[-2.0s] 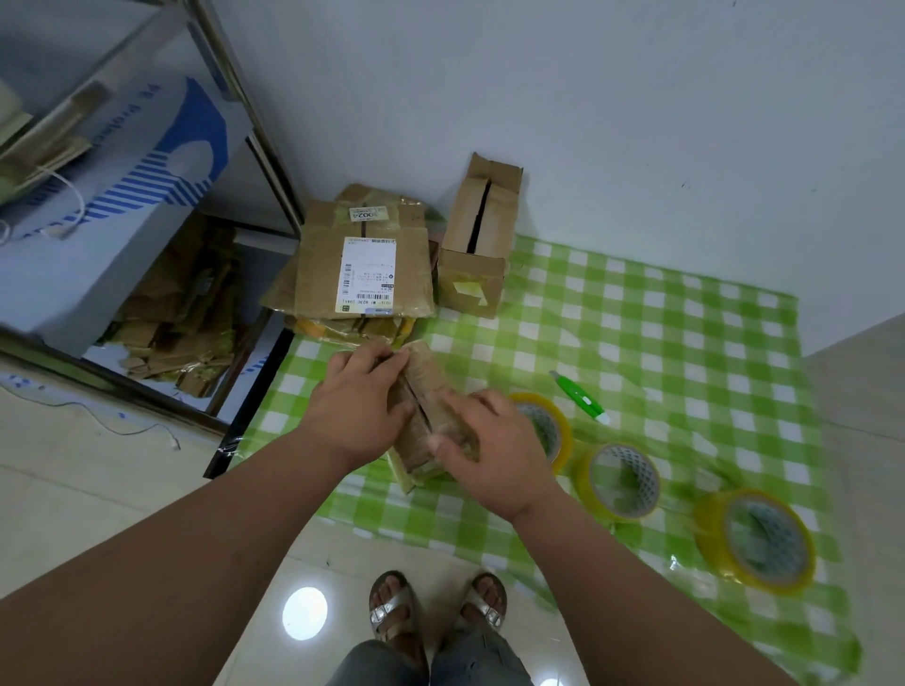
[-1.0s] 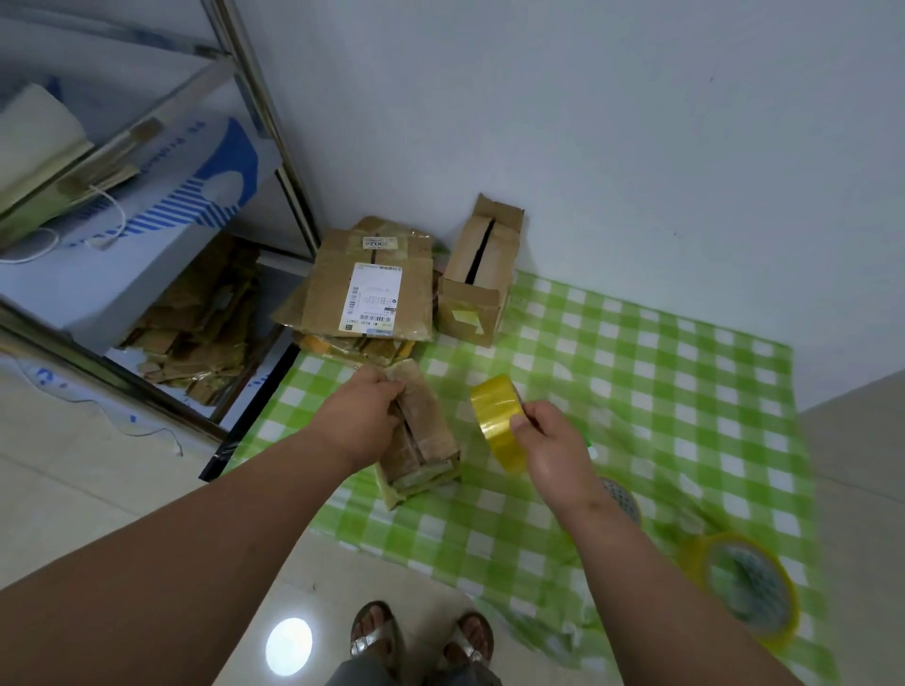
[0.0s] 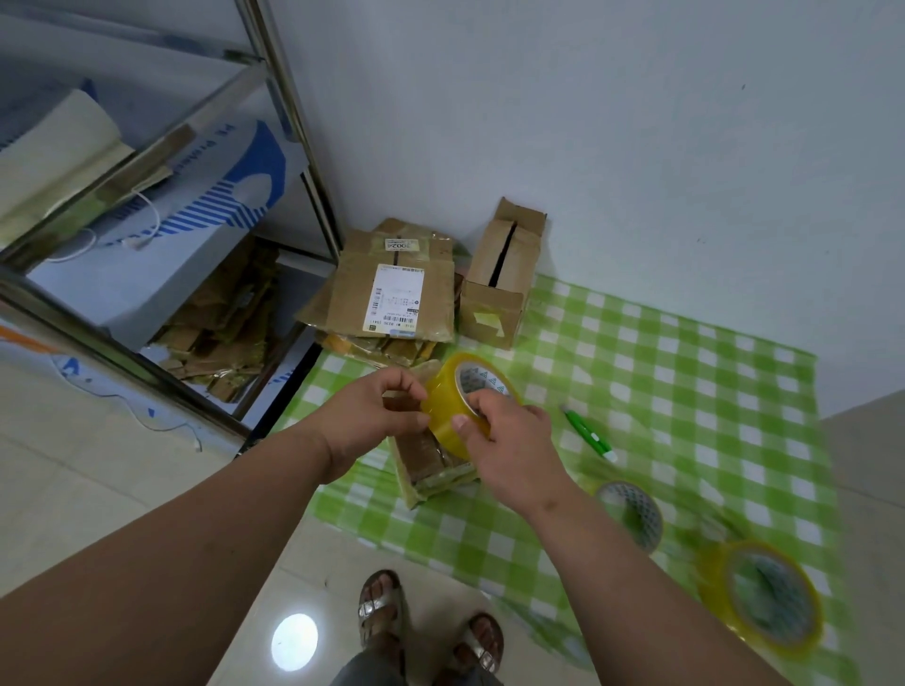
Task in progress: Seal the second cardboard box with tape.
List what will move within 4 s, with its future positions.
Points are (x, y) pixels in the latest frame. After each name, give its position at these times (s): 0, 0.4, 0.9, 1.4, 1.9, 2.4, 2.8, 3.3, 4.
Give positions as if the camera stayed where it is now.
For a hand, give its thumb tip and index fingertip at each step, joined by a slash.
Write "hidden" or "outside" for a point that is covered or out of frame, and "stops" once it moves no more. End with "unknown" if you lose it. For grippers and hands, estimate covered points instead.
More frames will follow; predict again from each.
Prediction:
yellow packing tape roll: (468, 403) (466, 404) (467, 407) (470, 424) (476, 431) (494, 480) (487, 487) (475, 516) (463, 526)
left hand: (428, 426)/(422, 403) (414, 395)/(416, 405) (393, 366)/(398, 375) (415, 370)/(413, 376) (407, 349)/(405, 359) (383, 346)/(386, 355) (393, 348)/(393, 354) (391, 347)/(388, 349) (403, 340)/(398, 349)
right hand: (456, 406)/(460, 402) (451, 419)/(461, 413) (450, 397)/(466, 386) (465, 429)/(473, 420) (457, 394)/(487, 416) (482, 448)/(494, 466) (464, 448)/(494, 479) (474, 477)/(481, 505) (465, 483)/(472, 514)

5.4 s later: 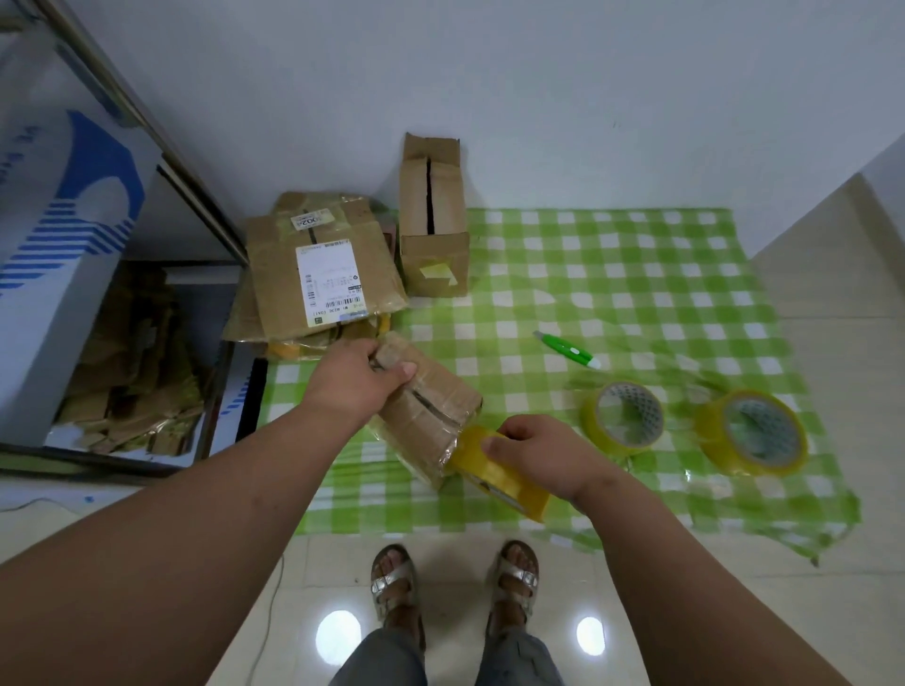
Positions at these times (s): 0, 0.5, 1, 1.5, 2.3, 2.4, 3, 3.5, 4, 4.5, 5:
small brown cardboard box: (427, 407) (439, 410) (432, 401) (427, 399) (502, 316) (505, 319) (502, 307) (498, 309) (495, 313) (501, 307) (501, 307)
yellow packing tape roll: (499, 472) (506, 473) (501, 468) (500, 466) (512, 429) (503, 424) (502, 408) (497, 415) (487, 427) (490, 422) (492, 418)
left hand: (416, 364)/(395, 360) (465, 453)/(445, 352) (456, 429)/(458, 370) (440, 405)/(389, 331) (512, 342)/(469, 298) (513, 346)/(477, 312) (500, 368)/(477, 334) (490, 356)/(463, 360) (488, 403)/(477, 375) (486, 380)/(479, 361) (485, 379)/(485, 362)
right hand: (481, 436)/(501, 460) (479, 435)/(499, 459) (496, 473)/(488, 460) (459, 400)/(460, 381) (511, 357)/(530, 355) (512, 356)/(528, 360) (513, 334)/(530, 289) (511, 335)/(512, 291) (509, 331)/(509, 288) (552, 332)/(544, 298) (568, 355)/(563, 347)

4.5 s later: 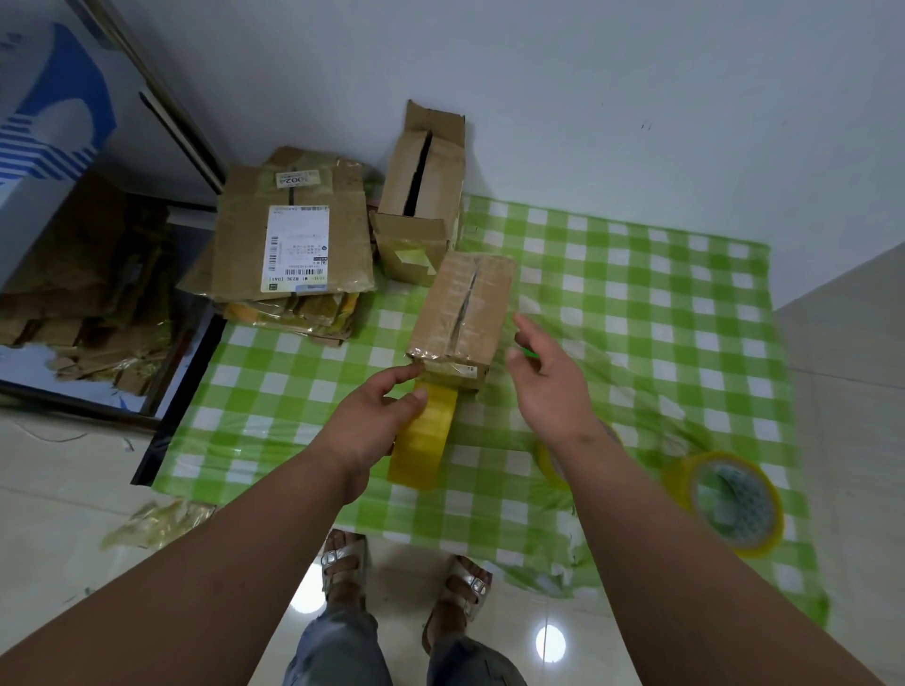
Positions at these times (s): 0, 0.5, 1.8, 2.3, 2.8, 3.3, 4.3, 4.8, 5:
yellow packing tape roll: (423, 434) (423, 431) (418, 430) (413, 426) (412, 424) (399, 414) (395, 437) (382, 410) (383, 410)
green utility knife: (535, 365) (528, 357) (455, 379) (439, 365) (443, 368) (487, 380) hidden hidden hidden
left hand: (428, 387)/(428, 365) (426, 386)/(430, 368) (425, 388)/(427, 368) (425, 379)/(424, 365) (426, 388)/(428, 368) (416, 372)/(424, 361) (415, 395)/(423, 383) (436, 348)/(408, 354) (430, 337)/(406, 346)
right hand: (513, 349)/(514, 310) (539, 375)/(538, 364) (460, 385)/(455, 372) (460, 387)/(451, 371) (469, 396)/(453, 371) (506, 377)/(489, 359) (438, 343)/(452, 305) (457, 347)/(457, 308) (466, 346)/(458, 308)

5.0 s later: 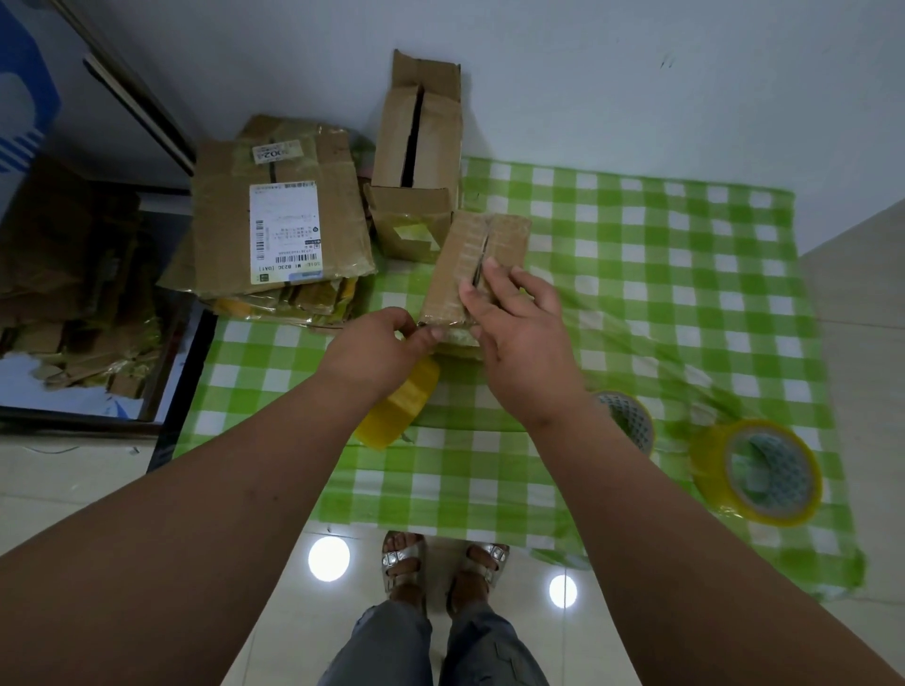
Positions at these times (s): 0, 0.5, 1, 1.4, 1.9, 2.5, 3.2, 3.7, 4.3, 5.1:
yellow packing tape roll: (397, 403) (405, 417) (416, 425) (413, 417) (398, 406) (389, 408) (393, 413) (406, 400) (428, 400) (557, 436)
left hand: (441, 322)/(415, 332) (433, 346)/(421, 351) (413, 358)/(419, 364) (403, 355)/(399, 358) (383, 346)/(379, 354) (360, 340)/(350, 331) (370, 338)/(354, 331) (377, 322)/(366, 313) (390, 314)/(372, 309) (486, 350)/(483, 337)
right hand: (481, 328)/(469, 288) (500, 331)/(481, 281) (455, 375)/(463, 392) (390, 443)/(401, 409) (373, 428)/(393, 416) (378, 400)/(386, 409) (384, 392)/(396, 408) (395, 380)/(409, 394) (409, 362)/(448, 394) (549, 421)/(560, 422)

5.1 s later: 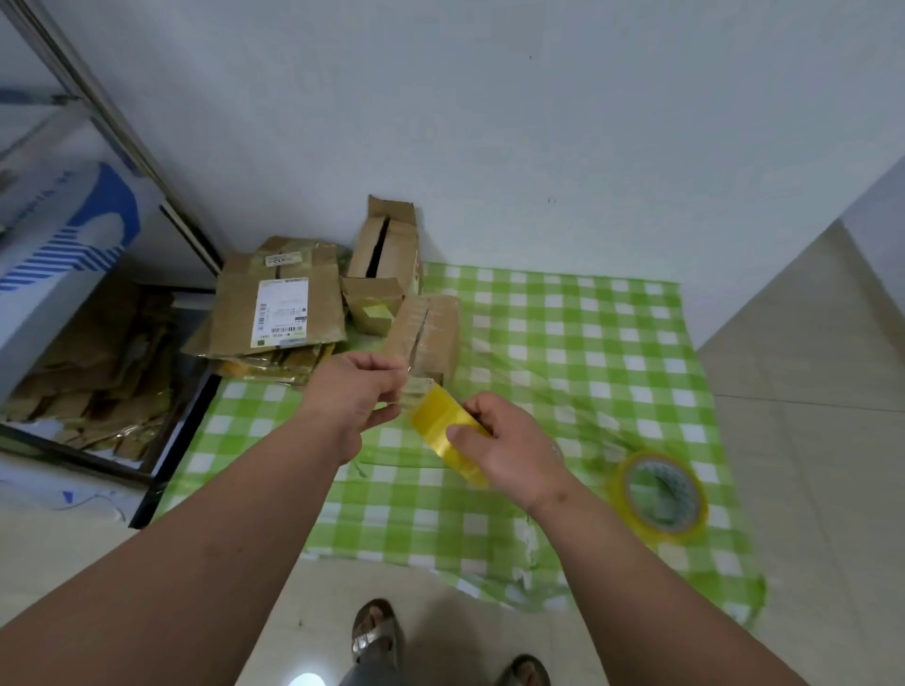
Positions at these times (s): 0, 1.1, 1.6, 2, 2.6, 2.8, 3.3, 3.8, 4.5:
small brown cardboard box: (421, 347) (421, 347) (421, 347) (421, 347) (421, 347) (421, 347) (415, 356) (392, 346) (358, 427)
yellow packing tape roll: (452, 434) (468, 374) (506, 369) (498, 380) (490, 392) (486, 399) (467, 414) (446, 420) (369, 538)
left hand: (407, 378)/(405, 368) (400, 333)/(394, 327) (377, 340)/(371, 332) (370, 350)/(364, 351) (381, 360)/(378, 366) (373, 359)/(368, 360) (389, 368)/(376, 350) (361, 375)/(345, 349) (324, 471)/(271, 410)
right hand: (446, 423)/(455, 424) (466, 368)/(473, 369) (493, 343)/(494, 353) (478, 346)/(489, 366) (469, 359)/(477, 371) (465, 362)/(470, 372) (458, 370)/(467, 384) (434, 393)/(448, 396) (353, 514)/(369, 519)

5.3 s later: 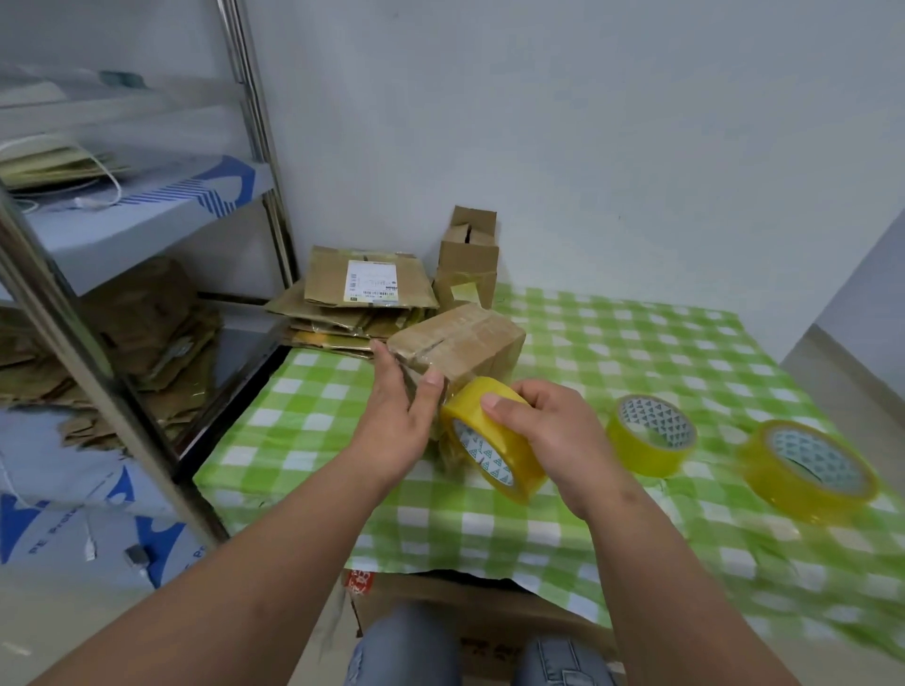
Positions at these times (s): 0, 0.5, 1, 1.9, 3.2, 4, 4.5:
small brown cardboard box: (455, 362) (464, 366) (496, 358) (510, 370) (502, 342) stops
yellow packing tape roll: (493, 438) (492, 440) (483, 428) (491, 464) (480, 456) stops
green utility knife: (573, 414) (573, 414) (573, 414) (573, 414) (559, 397) (478, 374) (467, 376)
left hand: (439, 367)/(374, 332) (430, 365)/(378, 319) (473, 347)/(419, 315) (464, 350)/(442, 300) (460, 393)/(447, 400) (454, 391)/(453, 393) (454, 390)/(453, 393)
right hand: (479, 394)/(489, 412) (498, 405)/(489, 424) (475, 410)/(465, 400) (499, 457)/(480, 464) (584, 411)/(573, 403) (487, 362)/(466, 353) (482, 359)/(464, 355)

